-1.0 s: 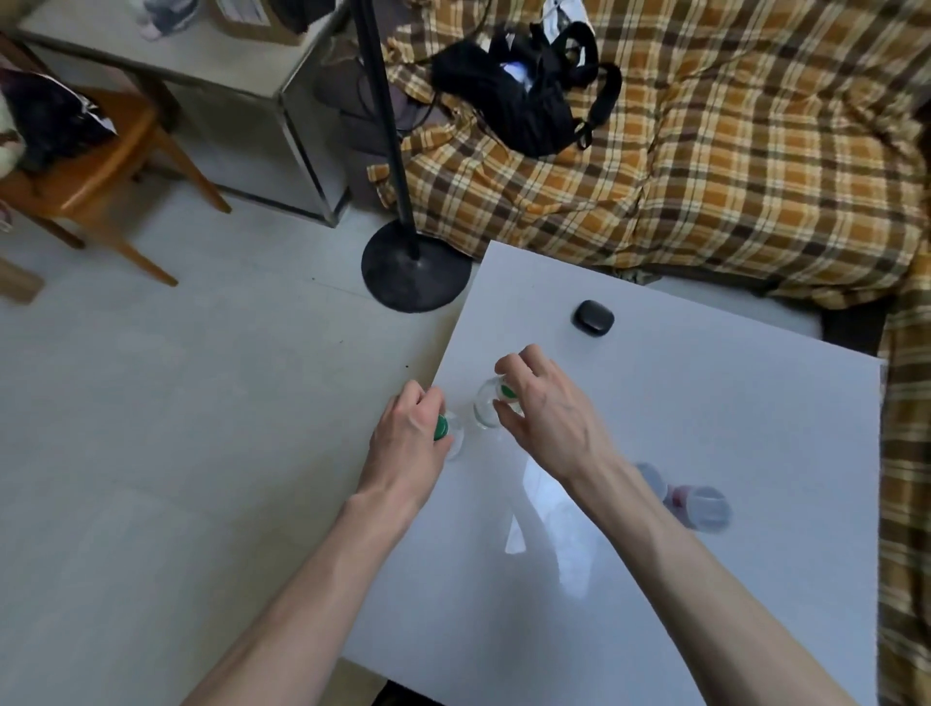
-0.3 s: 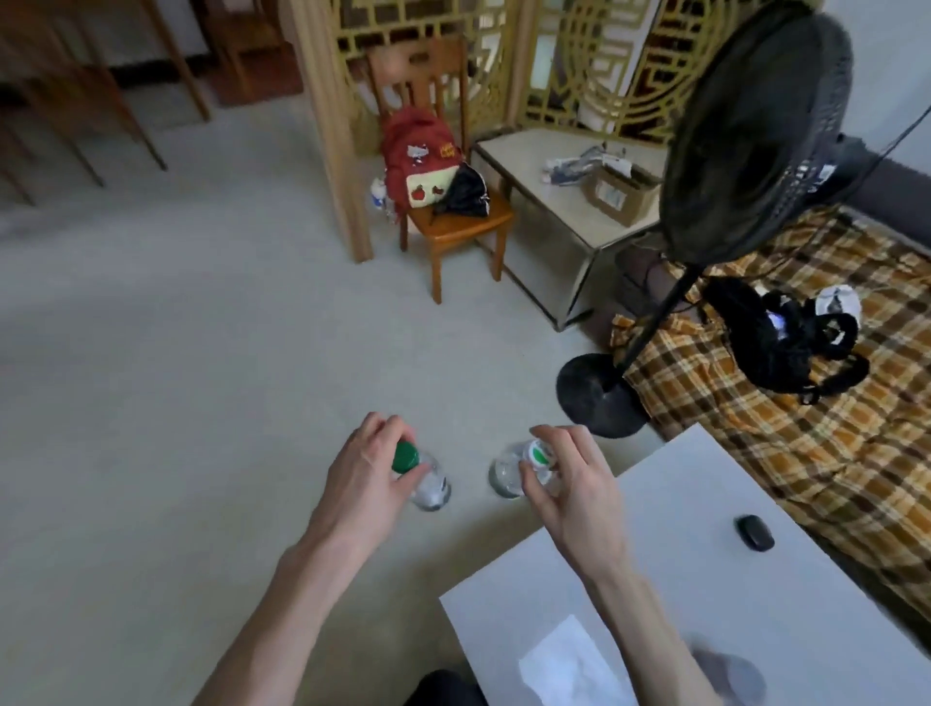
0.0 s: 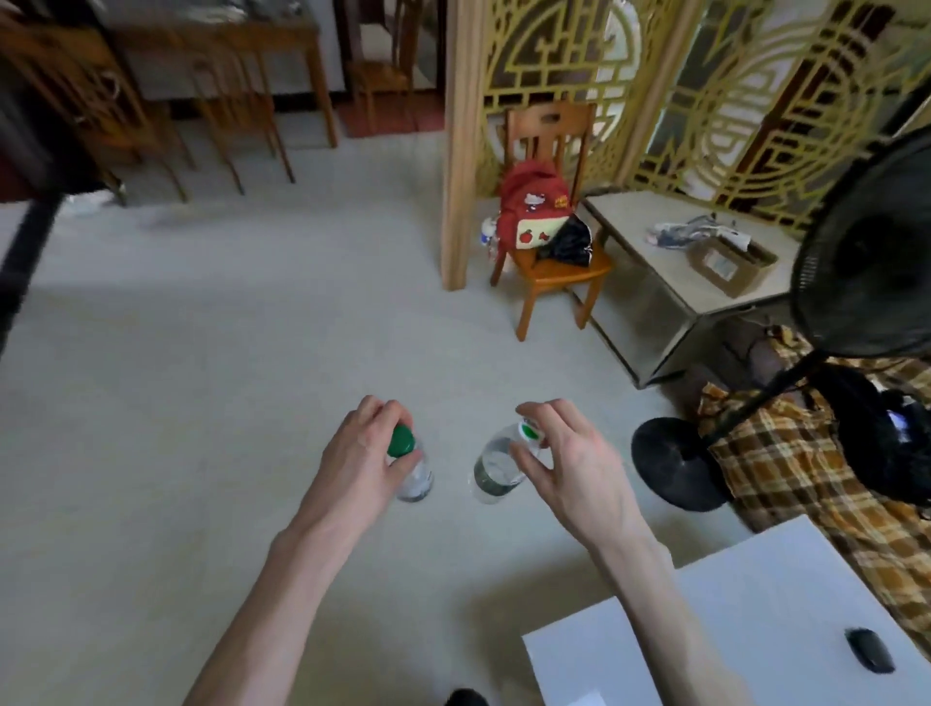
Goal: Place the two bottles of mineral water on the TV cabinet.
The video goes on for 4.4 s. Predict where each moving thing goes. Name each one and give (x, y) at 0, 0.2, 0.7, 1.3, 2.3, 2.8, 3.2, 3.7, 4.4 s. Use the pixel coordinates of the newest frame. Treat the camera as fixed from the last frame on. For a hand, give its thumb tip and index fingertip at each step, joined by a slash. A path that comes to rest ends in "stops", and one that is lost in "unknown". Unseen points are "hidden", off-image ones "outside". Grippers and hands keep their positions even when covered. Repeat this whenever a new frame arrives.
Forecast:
water bottle with green cap: (412, 469) (275, 467) outside outside outside outside outside outside outside
water bottle with white and green cap: (503, 463) (367, 444) (59, 432) outside outside outside outside outside outside
left hand: (415, 451)/(405, 438) (287, 433)/(272, 421) outside outside outside outside outside outside outside
right hand: (516, 445)/(519, 416) (379, 421)/(383, 392) (61, 400)/(55, 369) outside outside outside outside outside outside

